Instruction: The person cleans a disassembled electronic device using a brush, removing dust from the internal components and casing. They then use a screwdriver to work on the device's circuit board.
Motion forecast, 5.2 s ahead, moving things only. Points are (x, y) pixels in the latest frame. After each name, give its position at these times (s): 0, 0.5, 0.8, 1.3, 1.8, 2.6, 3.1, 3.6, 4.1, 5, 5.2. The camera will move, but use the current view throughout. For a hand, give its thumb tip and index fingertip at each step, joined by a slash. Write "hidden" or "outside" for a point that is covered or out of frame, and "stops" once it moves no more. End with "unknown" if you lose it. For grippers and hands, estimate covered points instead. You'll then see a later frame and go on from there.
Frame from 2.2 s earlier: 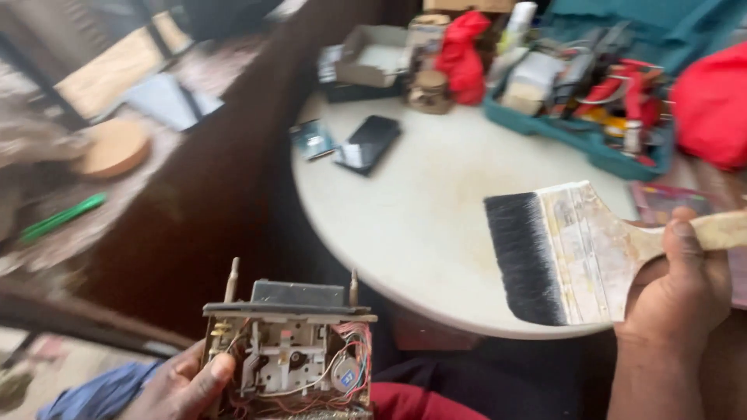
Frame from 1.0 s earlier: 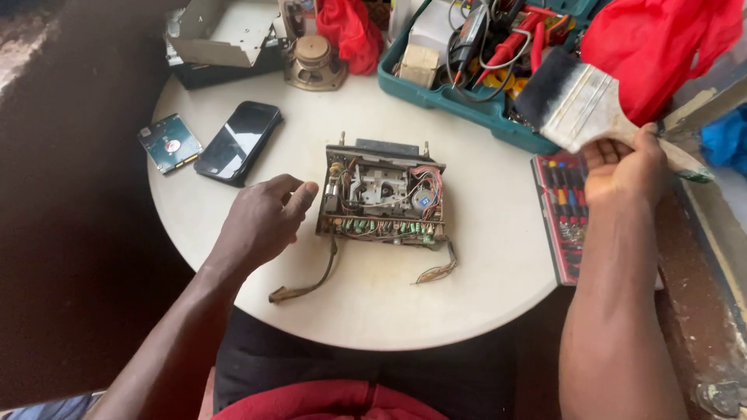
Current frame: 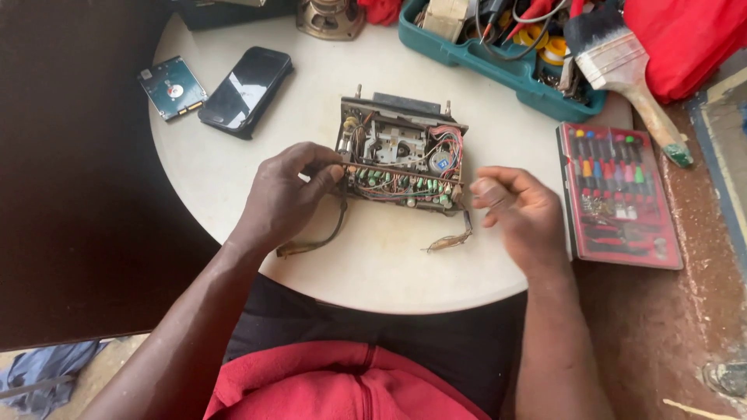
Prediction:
left hand: (341, 170)/(344, 162) (339, 168)/(340, 161) (342, 170)/(341, 161) (334, 176)/(338, 163) (326, 178)/(333, 161) (333, 186)/(334, 186) (330, 194)/(333, 192) (329, 195)/(342, 197) (349, 203)/(361, 189) (342, 213)/(353, 202) (341, 211)/(352, 201)
right hand: (483, 184)/(484, 172) (470, 182)/(477, 165) (473, 179)/(478, 167) (457, 192)/(466, 170) (460, 189)/(467, 174) (462, 196)/(468, 176) (462, 213)/(460, 215) (467, 203)/(466, 199) (467, 187)/(478, 162) (557, 230)/(600, 204) (558, 244)/(602, 217)

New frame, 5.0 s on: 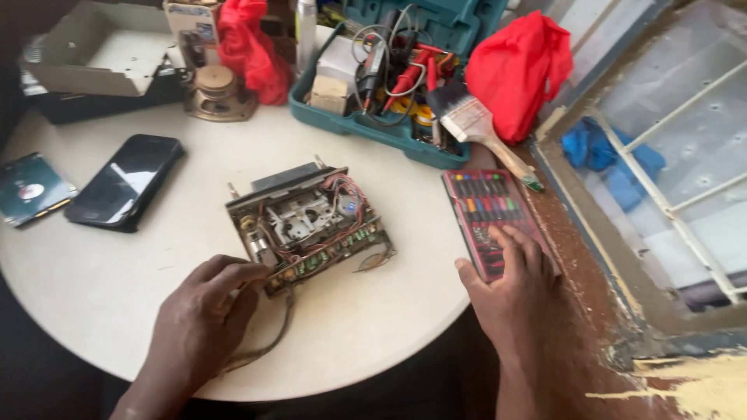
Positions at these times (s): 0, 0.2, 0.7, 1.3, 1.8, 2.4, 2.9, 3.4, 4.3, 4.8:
disassembled car cassette player: (307, 226) (307, 226) (307, 226) (307, 226) (307, 226) (307, 226) (307, 226) (302, 223) (284, 232) (285, 235)
red screwdriver set case with clear lid: (496, 219) (495, 220) (496, 216) (466, 224) (450, 218) (446, 204) (443, 209) (448, 213) stops
left hand: (259, 287)/(270, 274) (258, 286)/(270, 273) (257, 285)/(269, 272) (255, 287)/(272, 270) (240, 292)/(268, 275) (234, 292)/(268, 273) (247, 292)/(265, 275) (265, 276)/(260, 264) (223, 259)/(222, 249) (223, 262)/(224, 251)
right hand: (465, 261)/(490, 231) (469, 273)/(496, 242) (479, 257)/(492, 245) (444, 271)/(454, 257) (486, 277)/(477, 254) (520, 175)/(529, 163) (528, 134)/(570, 106) (378, 249)/(382, 220) (349, 257)/(352, 235) (354, 256)/(357, 236)

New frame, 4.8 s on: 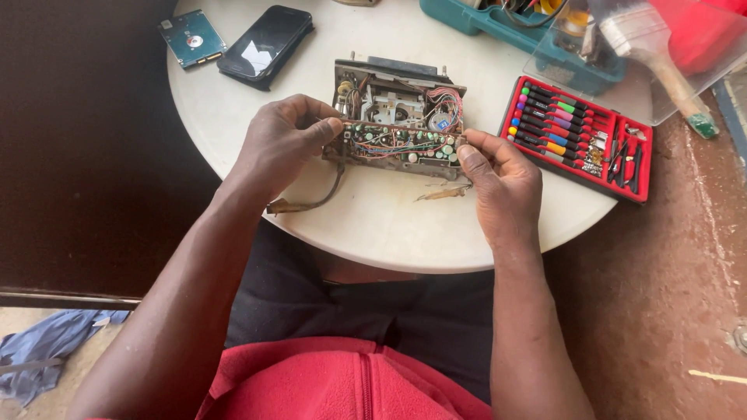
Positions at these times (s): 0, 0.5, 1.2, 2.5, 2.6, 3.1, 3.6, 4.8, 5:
left hand: (339, 127)/(340, 120) (338, 135)/(336, 124) (332, 167)/(332, 158) (336, 191)/(332, 173) (342, 190)/(333, 168) (326, 173)/(318, 180) (325, 186)/(328, 192) (317, 152)/(316, 152) (324, 154)/(321, 161)
right hand: (463, 151)/(469, 134) (459, 160)/(466, 139) (446, 183)/(468, 168) (465, 157)/(469, 149) (463, 157)/(467, 148) (462, 158)/(466, 150) stops

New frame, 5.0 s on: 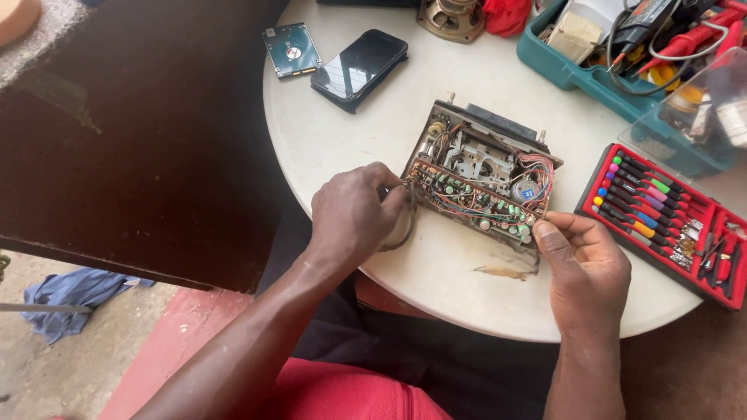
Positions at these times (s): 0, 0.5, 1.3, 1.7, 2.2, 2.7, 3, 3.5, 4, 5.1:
disassembled car cassette player: (482, 174) (479, 172) (476, 173) (480, 170) (482, 166) (486, 137) (486, 139) (508, 136) (516, 128) (503, 131)
wide paintbrush with wooden handle: (735, 123) (735, 123) (735, 123) (735, 123) (735, 123) (735, 123) (735, 123) (735, 123) outside hidden
left hand: (402, 189)/(395, 194) (390, 169)/(369, 195) (403, 217)/(400, 218) (408, 180)/(401, 182) (398, 162)/(390, 173) (385, 112)/(388, 132) (427, 148)/(416, 149) (464, 152)/(442, 161) (467, 151)/(456, 152) (465, 142)/(455, 154)
right hand: (542, 226)/(548, 216) (539, 225)/(548, 216) (543, 223)/(548, 216) (543, 224)/(549, 216) (537, 223)/(549, 211) (554, 182)/(564, 170) (574, 202)/(582, 192) (602, 259)/(605, 247) outside unknown

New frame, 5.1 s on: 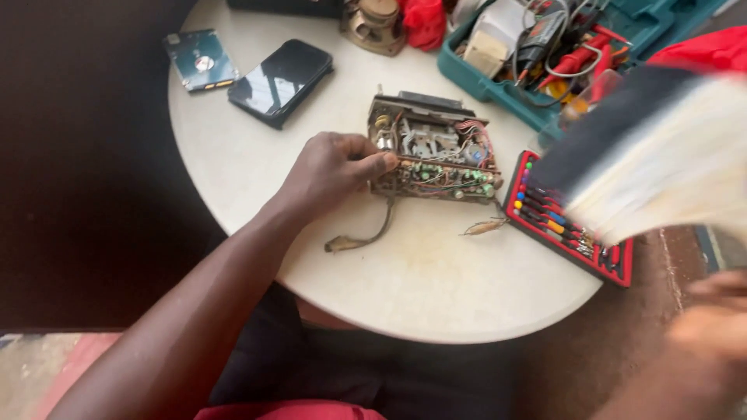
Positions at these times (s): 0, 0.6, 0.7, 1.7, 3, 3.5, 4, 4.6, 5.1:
disassembled car cassette player: (432, 148) (414, 143) (415, 140) (413, 140) (428, 136) (423, 137) (421, 134) (394, 135) (415, 136)
wide paintbrush with wooden handle: hidden (495, 222) (466, 224) (472, 206) (578, 221) (585, 170) (485, 48) (449, 79) (503, 64)
left hand: (397, 160)/(389, 172) (399, 157)/(382, 176) (400, 158)/(381, 177) (392, 155)/(382, 173) (395, 180)/(407, 156) (376, 184)/(381, 179) (372, 182)/(381, 176) (363, 181)/(380, 175) (361, 181)/(371, 171)

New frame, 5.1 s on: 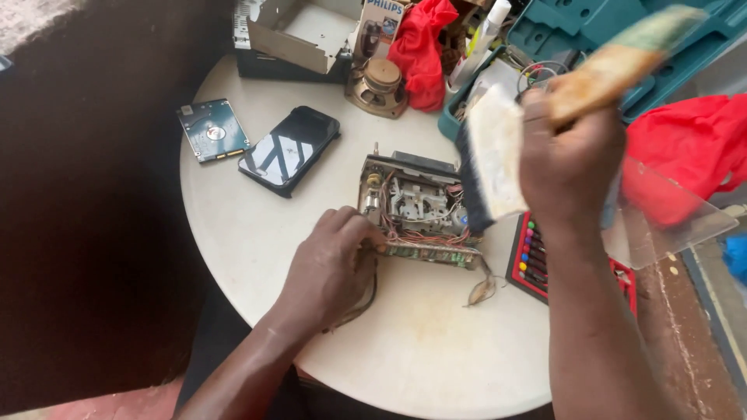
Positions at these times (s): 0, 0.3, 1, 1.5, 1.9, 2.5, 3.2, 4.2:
wide paintbrush with wooden handle: (504, 149) (548, 124) (526, 159) (508, 173) (524, 170) stops
left hand: (368, 251)/(378, 242) (356, 245)/(368, 239) (382, 244)/(395, 209) (408, 234)/(409, 210) (410, 217)/(406, 191) (410, 216)/(409, 194) (393, 242)/(405, 198) (341, 216)/(350, 184)
right hand: (539, 95)/(551, 88) (562, 116)/(583, 112) (577, 115)/(613, 108) (535, 167)/(542, 150) (502, 203)/(491, 197) (474, 224)/(476, 201) (459, 232)/(468, 204) (451, 234)/(468, 195)

